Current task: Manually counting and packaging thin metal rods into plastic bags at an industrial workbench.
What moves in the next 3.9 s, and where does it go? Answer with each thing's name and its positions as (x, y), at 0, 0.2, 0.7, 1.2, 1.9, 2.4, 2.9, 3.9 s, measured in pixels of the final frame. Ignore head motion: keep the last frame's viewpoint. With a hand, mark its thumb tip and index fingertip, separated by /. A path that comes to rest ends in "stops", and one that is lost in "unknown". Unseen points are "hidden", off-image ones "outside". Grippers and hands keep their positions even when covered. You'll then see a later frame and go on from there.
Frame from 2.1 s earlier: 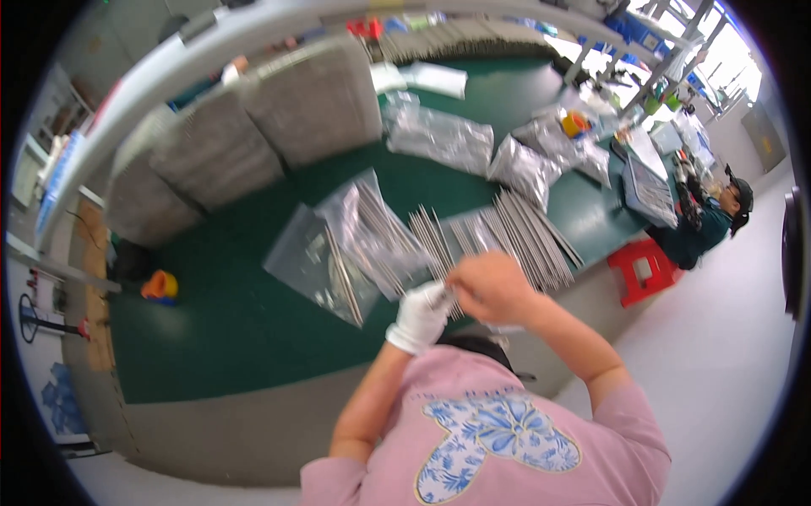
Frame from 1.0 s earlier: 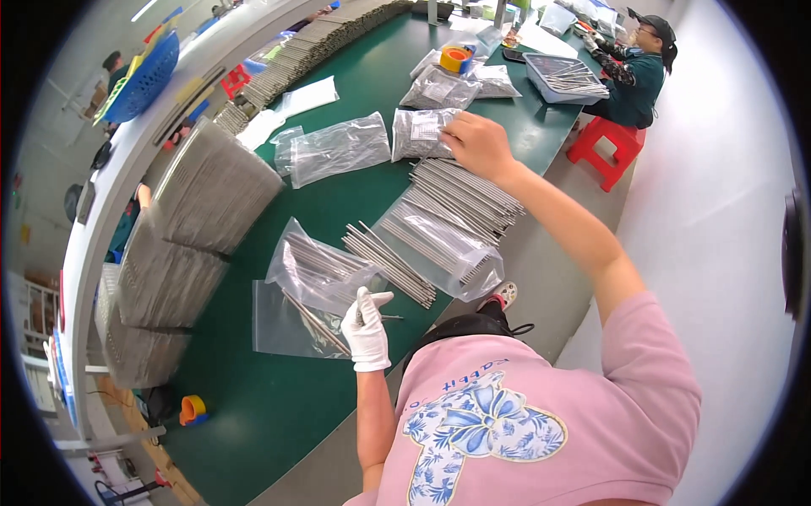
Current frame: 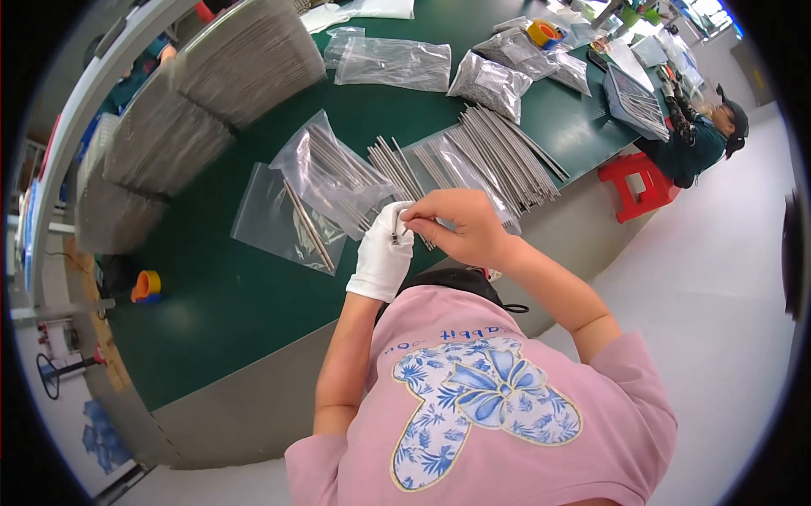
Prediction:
thin metal tube: (395, 237) (401, 239) (413, 243) (418, 243) (421, 243) (422, 240) (400, 240) hidden
small metal pin: (398, 226) (398, 233) hidden hidden hidden hidden (486, 204) hidden
left hand: (407, 221)/(408, 205) (408, 230)/(410, 210) (421, 232)/(422, 214) (426, 231)/(429, 217) (431, 233)/(430, 221) (434, 226)/(430, 219) (415, 210)/(417, 241) (434, 247)/(438, 236)
right hand: (416, 222)/(409, 213) (406, 227)/(401, 222) (412, 234)/(408, 230) (424, 235)/(419, 233) (430, 240)/(424, 238) (430, 240)/(425, 239) (499, 210)/(499, 208) (565, 295)/(562, 293)

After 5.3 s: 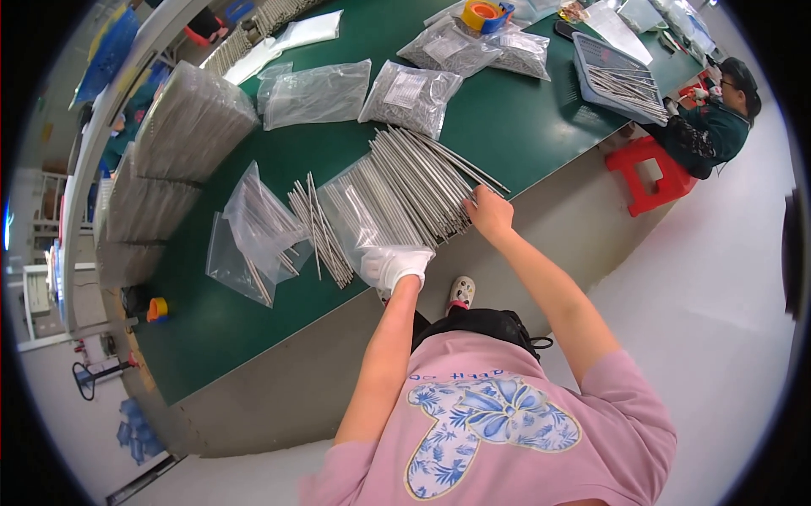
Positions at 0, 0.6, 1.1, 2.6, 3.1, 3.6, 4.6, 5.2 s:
small metal pin: hidden hidden hidden hidden hidden hidden (277, 286) (261, 310)
bundle of thin metal tubes: hidden hidden hidden (369, 328) (319, 327) (295, 288) (283, 300) (279, 309)
left hand: (420, 251)/(369, 250) (392, 255)/(378, 253) (392, 255)/(370, 245) (380, 364)/(381, 385) (324, 355)/(323, 370) (274, 316)/(264, 288) (305, 302)/(293, 302) (298, 310)/(287, 302)
right hand: (467, 201)/(478, 198) (470, 248)/(469, 244) (500, 260)/(497, 257) (482, 276)/(481, 264) (329, 330)/(313, 321) (304, 296)/(303, 287) (285, 286)/(277, 283) (271, 309)/(263, 307)

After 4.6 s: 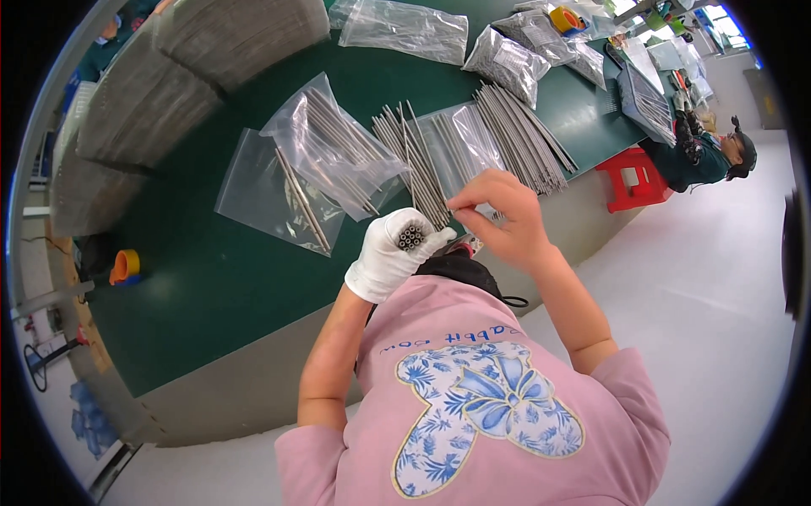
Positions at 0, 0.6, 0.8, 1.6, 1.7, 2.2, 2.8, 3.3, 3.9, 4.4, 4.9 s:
small metal pin: (450, 211) (433, 241) (436, 244) (429, 238) (428, 237) (420, 235) (421, 232) (423, 231) (425, 229) hidden hidden
left hand: (448, 239)/(427, 239) (442, 248)/(433, 236) (443, 252)/(435, 238) (440, 247)/(437, 232) (440, 246)/(437, 231) (436, 240)/(439, 221) (436, 237)/(441, 215) (435, 235)/(440, 213) (437, 233)/(439, 214) (430, 232)/(433, 213) (425, 225)/(429, 206)
right hand: (462, 212)/(457, 206) (448, 240)/(449, 234) (448, 243)/(449, 237) (444, 238)/(446, 236) (442, 237)/(443, 237) (437, 234)/(438, 229) (437, 230)/(437, 224) (437, 229)/(434, 229) (440, 225)/(438, 222) (429, 233)/(426, 224) (431, 224)/(429, 216)

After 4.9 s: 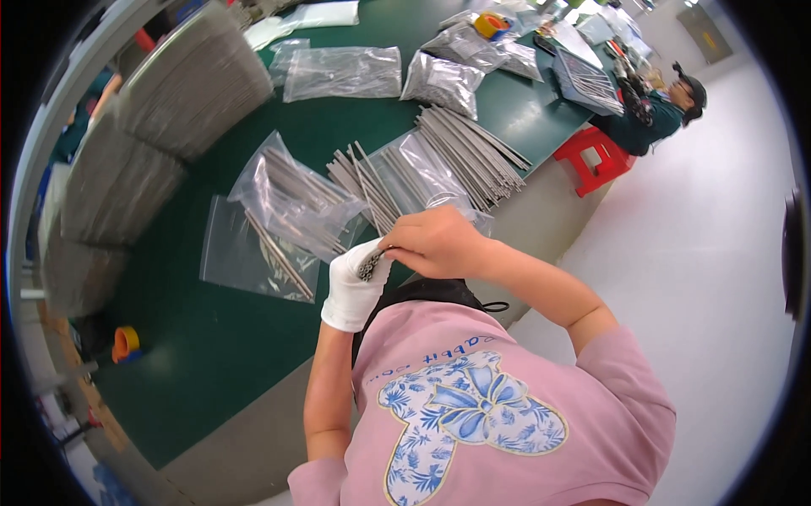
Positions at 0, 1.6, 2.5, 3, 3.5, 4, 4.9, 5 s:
small metal pin: hidden (431, 197) (378, 258) hidden hidden hidden hidden hidden
bundle of thin metal tubes: (369, 264) (355, 271) (372, 264) (374, 269) (375, 271) (385, 275) (377, 267) (377, 266)
left hand: (390, 255)/(390, 237) (371, 248)/(371, 237) (384, 250)/(379, 239) (381, 256)/(373, 241) (386, 253)/(377, 243) (395, 260)/(387, 249) (388, 251)/(381, 239) (389, 251)/(382, 239)
right hand: (393, 252)/(389, 245) (437, 198)/(430, 185) (381, 249)/(370, 246) (375, 259)/(358, 256) (380, 258)/(372, 258) (391, 263)/(386, 263) (381, 257)/(378, 256) (379, 256)/(377, 257)

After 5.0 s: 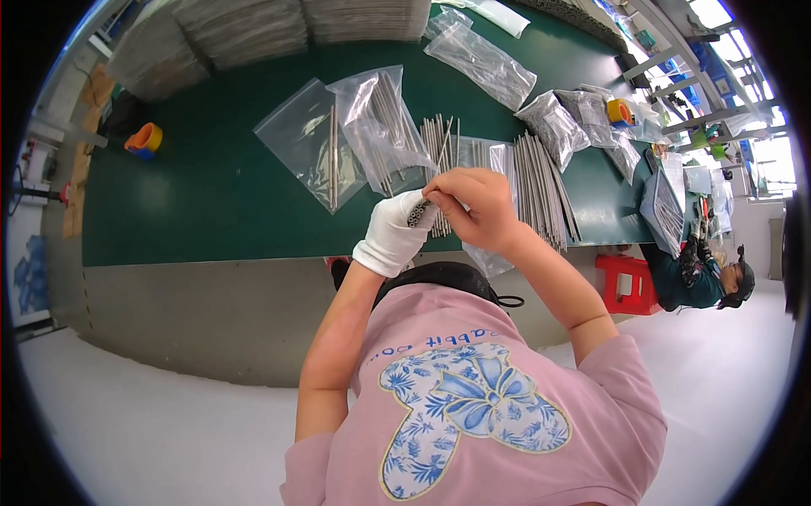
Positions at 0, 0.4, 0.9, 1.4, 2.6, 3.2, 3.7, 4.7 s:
right hand: (433, 195)/(433, 193) (436, 195)/(433, 193) (439, 198)/(438, 194) (439, 214)/(439, 207) (449, 204)/(452, 200) (447, 202)/(450, 196) stops

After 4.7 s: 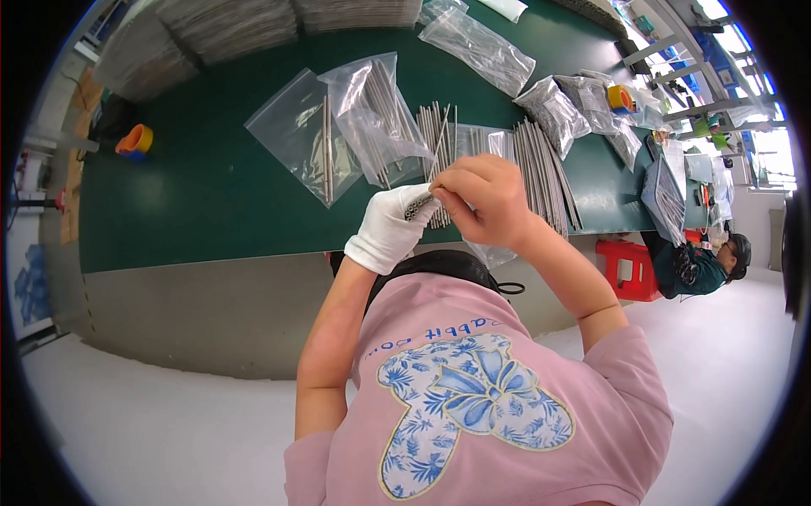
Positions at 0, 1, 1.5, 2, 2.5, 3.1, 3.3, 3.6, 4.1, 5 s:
bundle of thin metal tubes: (416, 207) (417, 206) (415, 202) (409, 197) (400, 198) (406, 202) (406, 206) (410, 207) stops
thin metal tube: hidden hidden (427, 190) (612, 98) (576, 166) hidden hidden hidden hidden hidden
right hand: (442, 192)/(444, 187) (444, 195)/(442, 187) (448, 190)/(448, 182) (695, 81)/(688, 73) (589, 185)/(591, 186) (523, 171)/(519, 167) (441, 189)/(442, 182) (442, 183)/(442, 180) (438, 191)/(441, 187) (440, 193)/(441, 188)

